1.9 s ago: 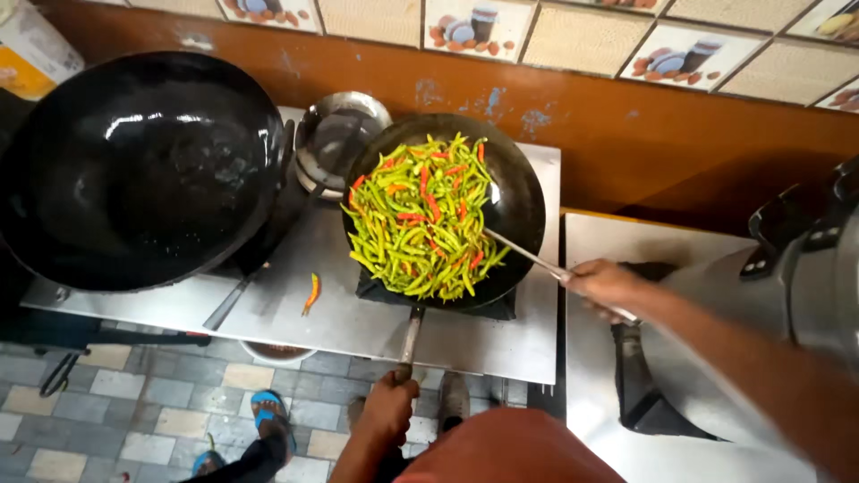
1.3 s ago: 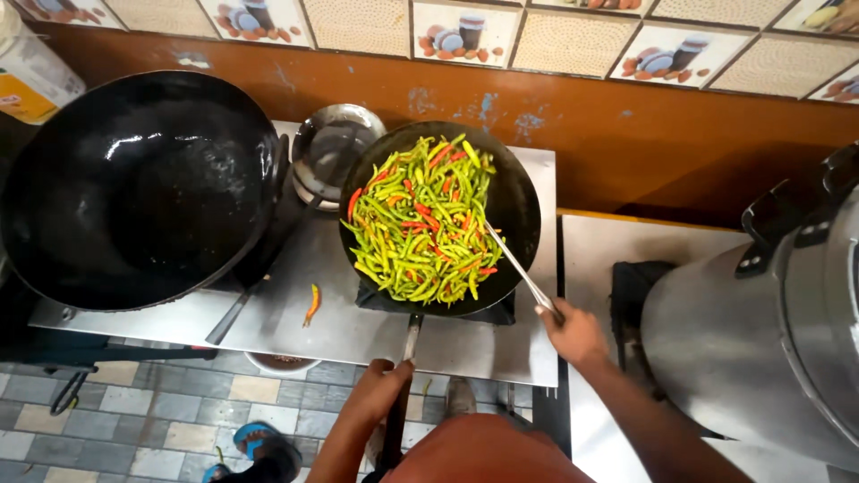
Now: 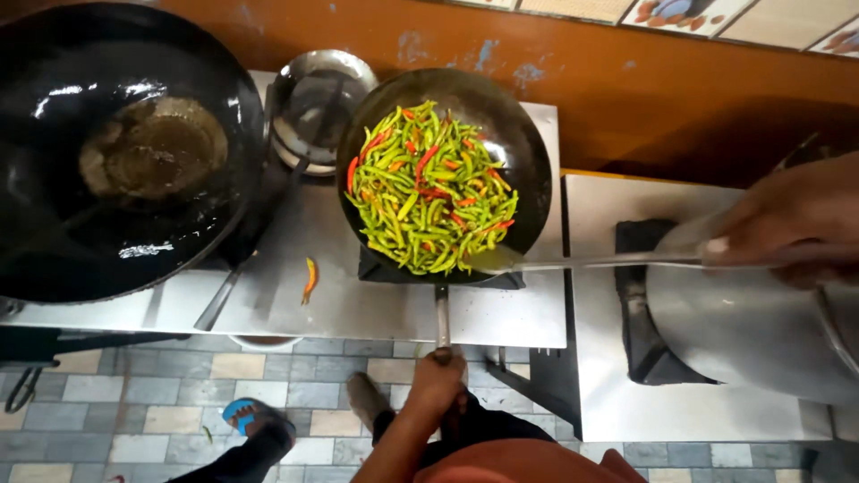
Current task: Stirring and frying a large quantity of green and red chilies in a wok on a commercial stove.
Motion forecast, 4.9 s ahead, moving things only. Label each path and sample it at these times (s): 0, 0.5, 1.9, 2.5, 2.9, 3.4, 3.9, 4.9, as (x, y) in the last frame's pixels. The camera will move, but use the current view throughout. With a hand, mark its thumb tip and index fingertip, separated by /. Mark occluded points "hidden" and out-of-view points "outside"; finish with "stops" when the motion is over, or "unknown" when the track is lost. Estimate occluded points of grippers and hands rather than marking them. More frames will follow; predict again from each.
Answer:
long metal spatula: (591, 262) (501, 279) (473, 245) (459, 254) (538, 238) (601, 169) (592, 238) (518, 204)
long-handled wok of chilies: (444, 176) (426, 182) (426, 172) (427, 169) (437, 168) (442, 173) (447, 166) (454, 173)
left hand: (461, 358)/(461, 371) (451, 367)/(447, 372) (458, 389)/(446, 398) (454, 383)/(445, 389) (454, 384)/(438, 376) (464, 359)/(466, 360) (444, 352)/(450, 367) (451, 351)/(449, 350)
right hand: (705, 253)/(689, 261) (539, 304)/(551, 315) (494, 300)/(505, 313) (552, 328)/(548, 309) (598, 331)/(607, 319) (643, 236)/(662, 237) (638, 268)/(641, 283) (591, 269)/(589, 248)

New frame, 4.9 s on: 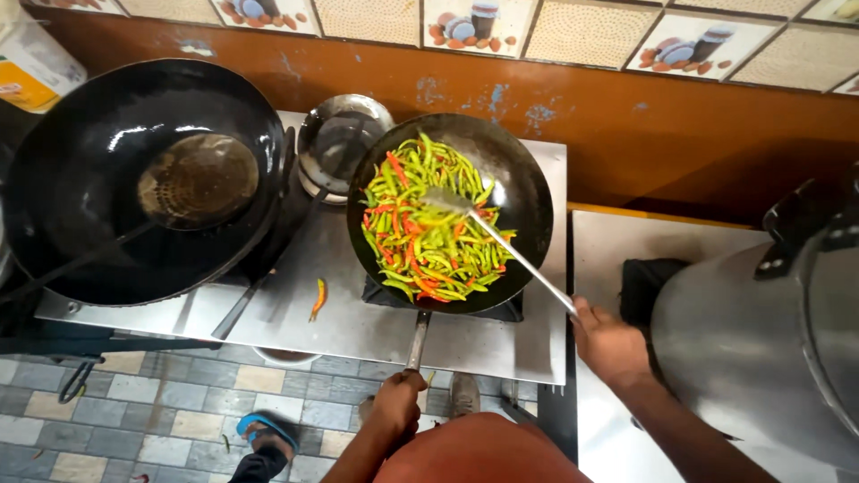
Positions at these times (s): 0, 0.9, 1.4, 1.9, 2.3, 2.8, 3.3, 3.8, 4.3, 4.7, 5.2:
long metal spatula: (510, 248) (618, 234) (592, 274) (500, 285) (507, 287) (482, 273) (552, 267) (596, 192) (552, 115) (489, 111) (484, 133)
long-handled wok of chilies: (450, 213) (457, 209) (459, 210) (447, 213) (451, 215) (446, 224) (467, 229) (461, 220) (452, 222) (444, 213) (438, 215)
left hand: (422, 380)/(424, 379) (424, 392)/(421, 388) (422, 392)/(413, 378) (403, 399)/(396, 389) (407, 398)/(401, 387) (406, 407)/(401, 396) (429, 404)/(422, 400) (420, 384)/(420, 398) (381, 379)/(375, 381) (365, 373)/(366, 365) (348, 375)/(349, 389)
right hand: (576, 321)/(577, 300) (698, 307)/(725, 298) (665, 284)/(689, 307) (520, 329)/(516, 338) (522, 331)/(521, 343) (538, 366)/(540, 337) (624, 351)/(626, 316) (657, 243)/(670, 229) (642, 95)/(640, 84) (549, 80)/(532, 68) (565, 84)/(544, 79)

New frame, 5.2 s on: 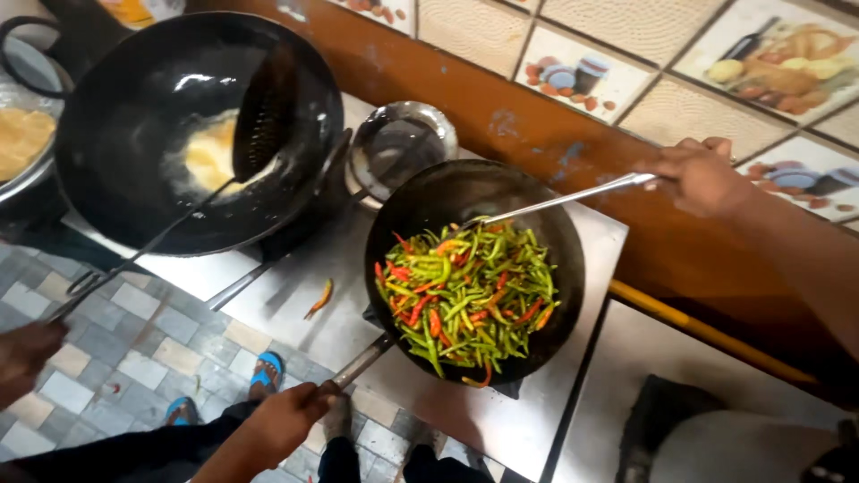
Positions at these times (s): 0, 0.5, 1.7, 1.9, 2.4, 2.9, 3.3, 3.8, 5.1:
long metal spatula: (553, 203) (636, 223) (619, 431) outside (577, 399) (551, 451) (520, 393) (516, 372) (587, 342)
long-handled wok of chilies: (475, 271) (492, 283) (484, 273) (471, 271) (468, 273) (476, 277) (479, 277) (488, 277) (500, 266)
left hand: (327, 399)/(323, 411) (347, 407)/(340, 428) (405, 450)/(405, 451) (398, 444)/(395, 443) (391, 445)/(392, 446) (397, 445)/(389, 435) (394, 450)/(390, 431) (388, 445)/(388, 428) (458, 468)/(447, 450)
right hand: (659, 187)/(638, 174) (798, 201)/(768, 185) unknown

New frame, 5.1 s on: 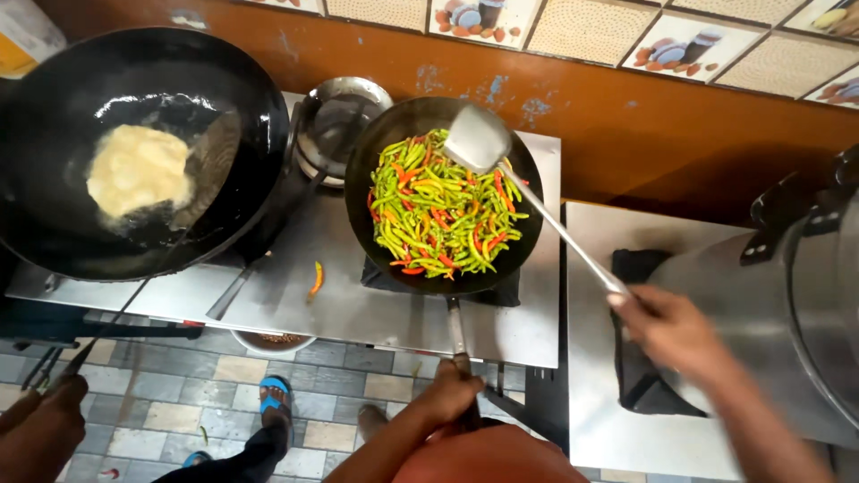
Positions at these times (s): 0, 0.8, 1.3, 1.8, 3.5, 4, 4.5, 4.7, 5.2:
long metal spatula: (544, 212) (556, 291) (498, 283) (501, 275) (594, 255) (608, 262) (622, 268) (628, 271) (625, 190)
long-handled wok of chilies: (444, 196) (449, 194) (444, 191) (450, 194) (462, 184) (462, 184) (462, 184) (462, 184) (447, 173)
single green chili: hidden hidden hidden hidden (301, 193) (331, 208) (365, 225) hidden hidden
left hand: (484, 378)/(467, 372) (529, 376)/(515, 382) (522, 380)/(501, 381) (508, 387)/(490, 378) (362, 298)/(362, 299) (332, 207)/(333, 208) (380, 240)/(371, 246) (429, 196)/(412, 198) (512, 361)/(488, 365)
right hand: (613, 300)/(619, 303) (574, 289)/(577, 315) (516, 318)/(509, 331) (515, 314)/(516, 330) (674, 353)/(677, 354) unknown

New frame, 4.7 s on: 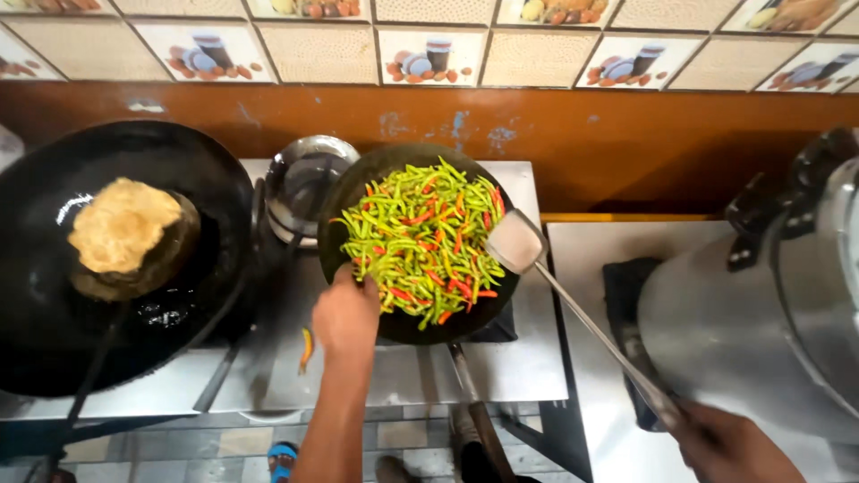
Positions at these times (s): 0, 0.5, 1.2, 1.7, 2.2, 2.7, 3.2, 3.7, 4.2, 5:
long metal spatula: (588, 322) (561, 257) (522, 258) (494, 279) (464, 272) (504, 253) (519, 279) (528, 299) (625, 293) (608, 302)
long-handled wok of chilies: (420, 244) (401, 237) (398, 229) (407, 251) (394, 251) (392, 245) (384, 254) (406, 243) stops
left hand: (373, 282)/(356, 286) (486, 444)/(464, 449) (466, 442)/(459, 434) (469, 452)/(465, 449) (454, 442)/(447, 432) (453, 434)/(447, 432) (410, 455)/(410, 446) (377, 441)/(391, 441) (436, 428)/(442, 422) (416, 406)/(429, 413)
right hand: (677, 431)/(676, 414) (621, 342)/(640, 341) (570, 340)/(586, 338) (537, 320)/(539, 313) (543, 334)/(536, 308) (579, 347)/(577, 309) (583, 365)/(584, 347) (586, 369)/(588, 364) (721, 414)/(723, 396) (700, 404)/(707, 395)

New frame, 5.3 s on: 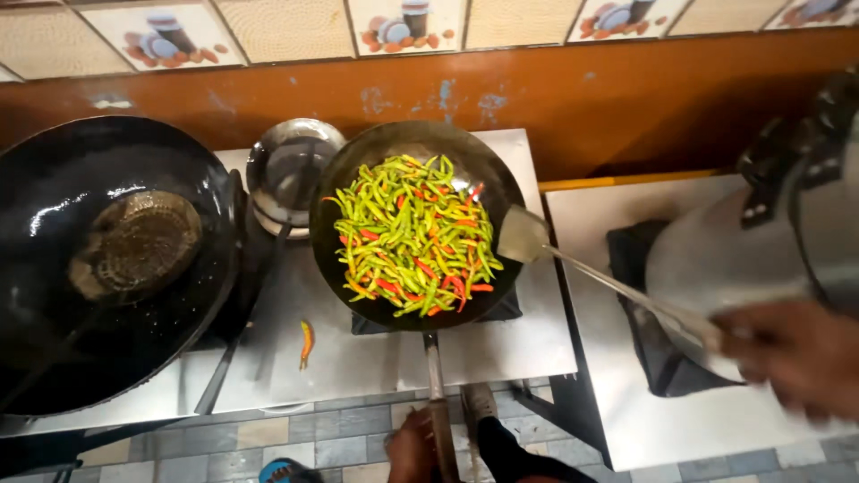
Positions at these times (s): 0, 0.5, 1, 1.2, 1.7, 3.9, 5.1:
long metal spatula: (604, 279) (556, 272) (469, 307) (475, 298) (490, 289) hidden (468, 309)
long-handled wok of chilies: (417, 225) (417, 241) (386, 263) (402, 267) (424, 254) (416, 245) (418, 253)
left hand: (418, 410)/(431, 417) (435, 408)/(440, 418) (410, 429)/(403, 436) (412, 434)/(408, 432) (426, 419)/(419, 423) (453, 431)/(443, 414) (460, 449)/(456, 458)
right hand: (708, 340)/(715, 339) (610, 273)/(620, 288) (512, 333)/(510, 334) (511, 328)/(512, 335) (526, 332)/(527, 320) unknown

